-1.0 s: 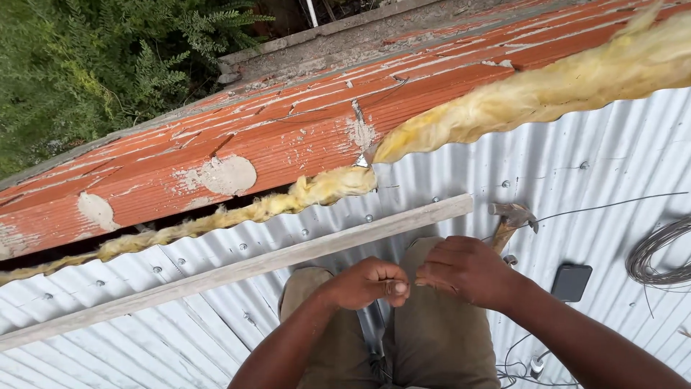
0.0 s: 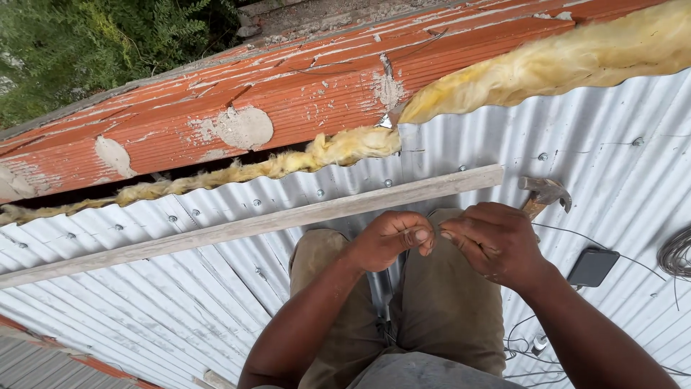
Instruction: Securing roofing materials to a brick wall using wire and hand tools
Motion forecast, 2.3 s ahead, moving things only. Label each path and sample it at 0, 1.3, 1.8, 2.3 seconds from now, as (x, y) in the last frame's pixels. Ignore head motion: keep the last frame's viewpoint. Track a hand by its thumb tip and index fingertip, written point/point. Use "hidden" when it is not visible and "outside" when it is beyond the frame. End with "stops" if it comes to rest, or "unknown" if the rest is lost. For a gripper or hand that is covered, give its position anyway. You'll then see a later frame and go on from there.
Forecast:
cut length of thin dark wire: (551, 227) (568, 189) (542, 187) (469, 49)
left hand: (425, 227)/(433, 245) (413, 193)/(423, 197) (429, 172)/(442, 187) (419, 156)/(424, 149)
right hand: (448, 226)/(439, 226) (467, 182)/(464, 172) (454, 169)/(450, 167) (500, 134)/(480, 124)

